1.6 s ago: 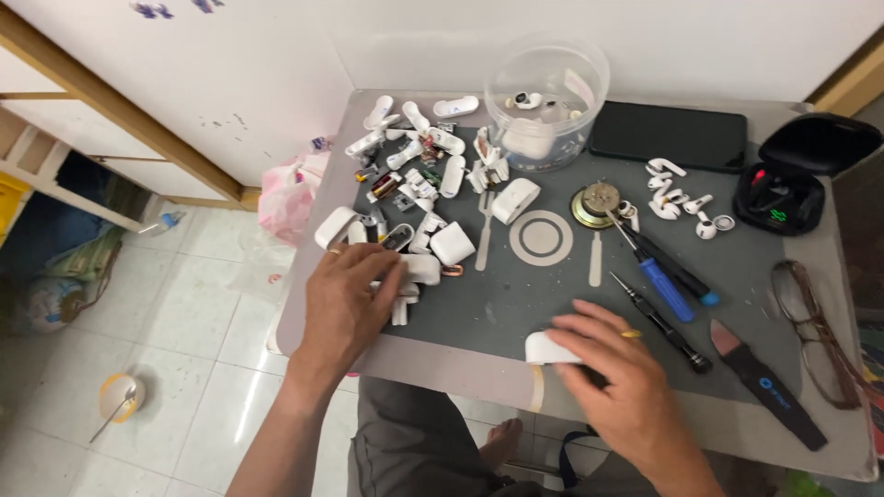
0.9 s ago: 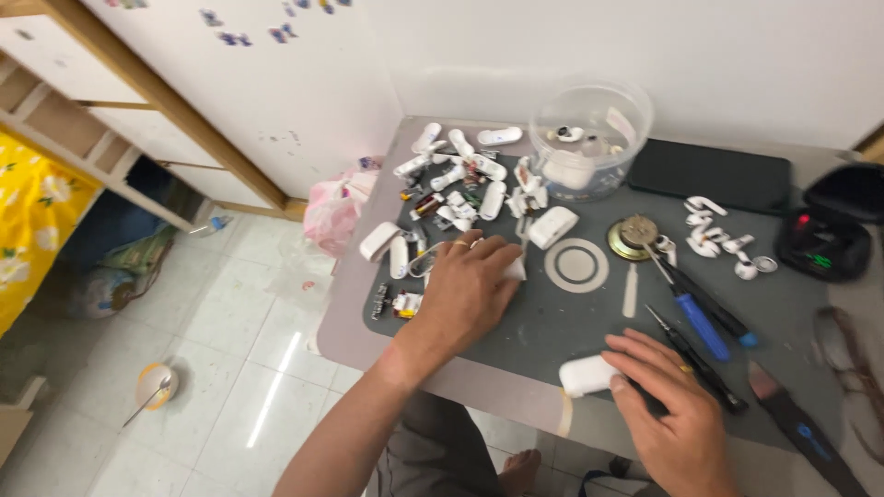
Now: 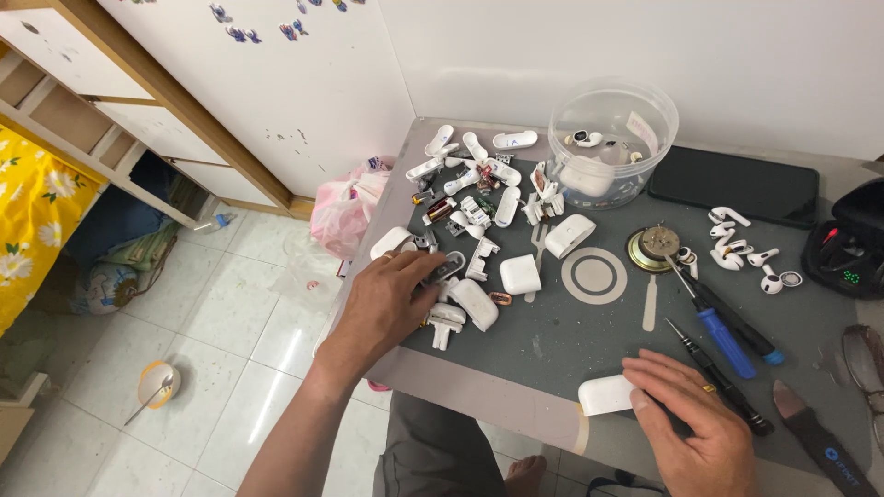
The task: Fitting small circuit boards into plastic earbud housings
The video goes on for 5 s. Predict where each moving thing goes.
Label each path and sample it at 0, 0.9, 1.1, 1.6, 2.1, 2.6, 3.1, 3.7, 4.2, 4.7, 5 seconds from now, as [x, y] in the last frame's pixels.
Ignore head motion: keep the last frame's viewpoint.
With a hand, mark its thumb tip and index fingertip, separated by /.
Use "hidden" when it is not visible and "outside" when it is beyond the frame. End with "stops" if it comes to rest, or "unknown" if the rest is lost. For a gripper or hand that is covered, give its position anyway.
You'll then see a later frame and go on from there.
white plastic inner frame: [472, 215] [472, 215] [481, 211] [479, 209] [480, 202] [481, 195] [574, 340] [594, 349] stops
left hand: [439, 286]/[445, 256] [459, 229]/[463, 212] [451, 220]/[472, 206] [452, 221]/[457, 207] [463, 209]/[478, 204] [465, 196]/[477, 190] [554, 351]/[566, 350] [447, 218]/[455, 209] [467, 213]/[472, 207] [451, 203]/[456, 207] [460, 230]/[445, 244]
right hand: [636, 389]/[625, 366] [637, 390]/[622, 366] [640, 391]/[623, 365] [639, 392]/[623, 367] [644, 391]/[629, 368] [642, 394]/[628, 371] [658, 392]/[642, 362] [665, 396]/[648, 367] stops

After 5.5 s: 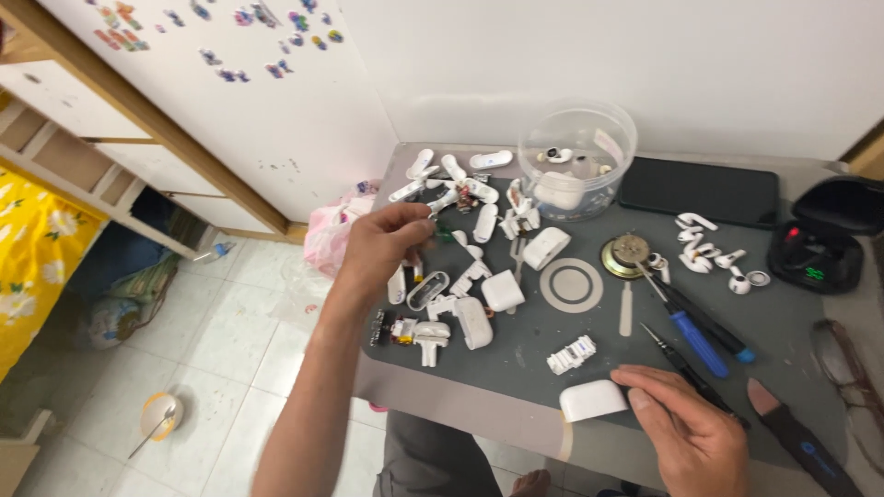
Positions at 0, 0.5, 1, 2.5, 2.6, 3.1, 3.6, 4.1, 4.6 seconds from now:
small silver hinge piece: [430, 218] [481, 282] [478, 270] [573, 337] [574, 337] hidden hidden hidden hidden
left hand: [432, 226]/[432, 216] [463, 275]/[492, 267] [459, 264]/[485, 269] [568, 341]/[576, 338] [568, 340]/[577, 339] [433, 258]/[441, 253] [397, 224]/[397, 246] [367, 185]/[382, 179] [391, 220]/[410, 220]
right hand: [638, 391]/[617, 371] [636, 392]/[616, 376] [634, 392]/[617, 374] [575, 351]/[585, 325] [574, 350]/[586, 324] [630, 387]/[629, 363] [657, 392]/[647, 380] [657, 389]/[651, 372] [656, 390]/[647, 372]

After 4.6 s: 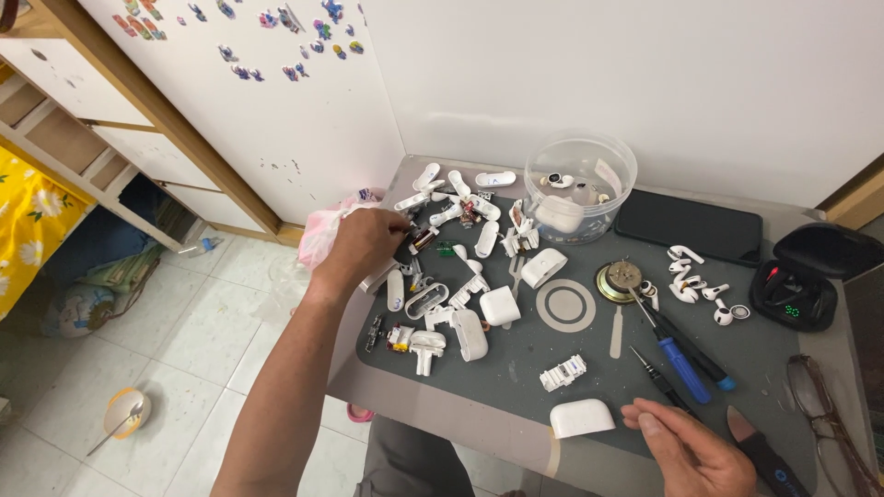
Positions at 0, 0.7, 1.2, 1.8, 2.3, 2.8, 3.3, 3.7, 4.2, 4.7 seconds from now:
small grey metal strip: hidden hidden hidden hidden [392, 224] [407, 227] [425, 242] [443, 255] [403, 221] hidden
left hand: [395, 230]/[413, 232] [391, 212]/[398, 211] [404, 205]/[408, 195] [406, 219]/[406, 234] [398, 234]/[396, 211] [408, 239]/[405, 205] [421, 253]/[424, 210] [436, 265]/[444, 218] [405, 226]/[408, 205] [405, 219]/[410, 212]

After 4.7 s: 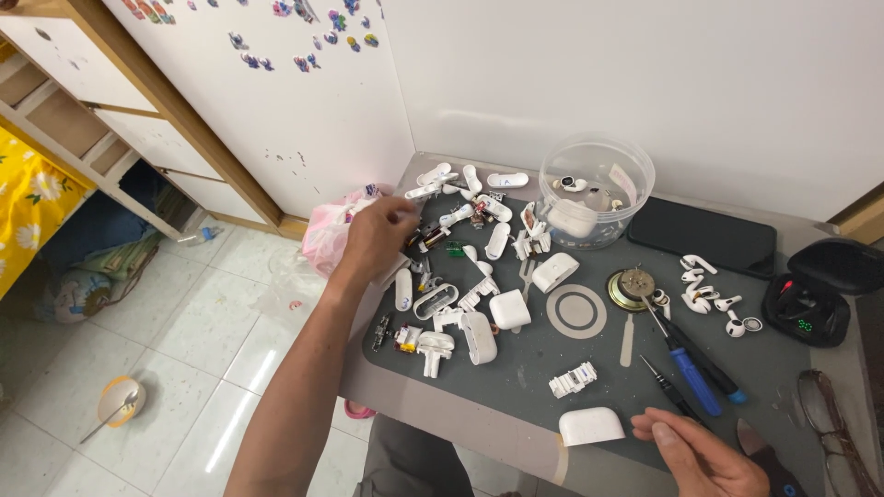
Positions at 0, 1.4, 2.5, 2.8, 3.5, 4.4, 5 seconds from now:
copper-colored battery module: [432, 239] [432, 239] [432, 239] [432, 239] [432, 239] [437, 234] [467, 271]
left hand: [414, 218]/[419, 210] [484, 271]/[482, 260] [462, 250]/[472, 261] [541, 404]/[538, 411] [406, 332]/[395, 313] [432, 247]/[440, 241] [455, 273]/[467, 271]

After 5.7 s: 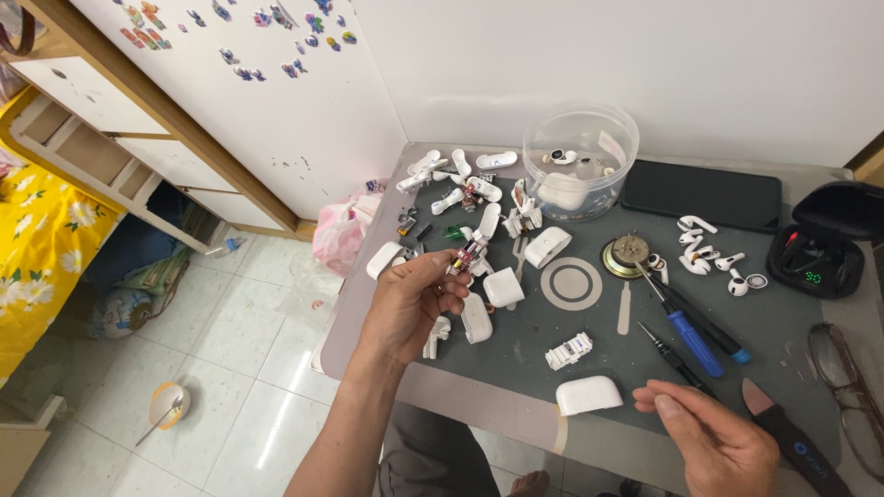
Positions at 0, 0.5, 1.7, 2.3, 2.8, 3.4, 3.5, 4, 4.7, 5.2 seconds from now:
black circuit board: [382, 320] [382, 320] [382, 320] [382, 320] [377, 314] [374, 324] [385, 347] [489, 367] [503, 361] [509, 369]
copper-colored battery module: [466, 257] [468, 264] [413, 242] stops
left hand: [447, 260]/[460, 260] [449, 266]/[461, 262] [350, 253]/[365, 268] [377, 339]/[368, 319] [362, 330]/[367, 326] [347, 338]/[360, 333] [360, 359]/[371, 355] [461, 386]/[453, 384] [478, 379]/[473, 354] [470, 380]/[482, 386]
right hand: [662, 396]/[649, 381] [659, 395]/[648, 381] [661, 396]/[656, 376] [684, 394]/[681, 378] [700, 396]/[702, 373] [676, 389]/[678, 367] [640, 390]/[633, 384] [504, 367]/[502, 338] [518, 371]/[518, 335] [530, 371]/[525, 354]

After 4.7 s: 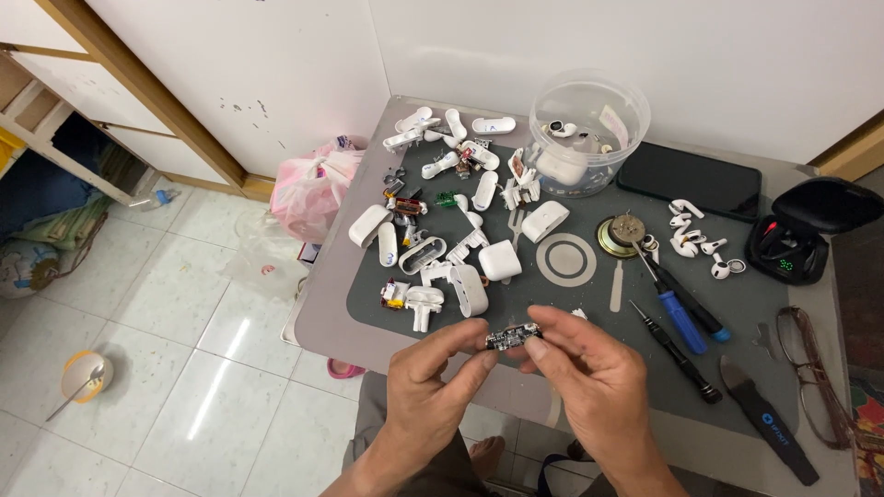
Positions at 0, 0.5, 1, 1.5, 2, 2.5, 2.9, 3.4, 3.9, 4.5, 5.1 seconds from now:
black circuit board: [512, 337] [522, 345] [523, 346] [520, 345] [525, 344] [524, 348] [522, 343] [506, 342] [504, 342] [505, 352] [563, 328]
left hand: [490, 355]/[486, 329] [489, 357]/[503, 363] [498, 362]/[505, 365] [506, 368]/[509, 363] [512, 367]/[514, 360] [506, 364]/[508, 357] [500, 352]/[505, 340] [485, 347]/[487, 328] [485, 346]/[487, 322] [498, 362]/[493, 322] [538, 303]/[556, 294]
right hand: [532, 347]/[530, 311] [544, 347]/[536, 330] [546, 350]/[540, 330] [539, 346]/[536, 327] [544, 344]/[540, 326] [546, 352]/[543, 340] [544, 357]/[540, 342] [530, 363]/[526, 346] [526, 362]/[522, 349] [526, 372]/[519, 344] [595, 347]/[594, 294]

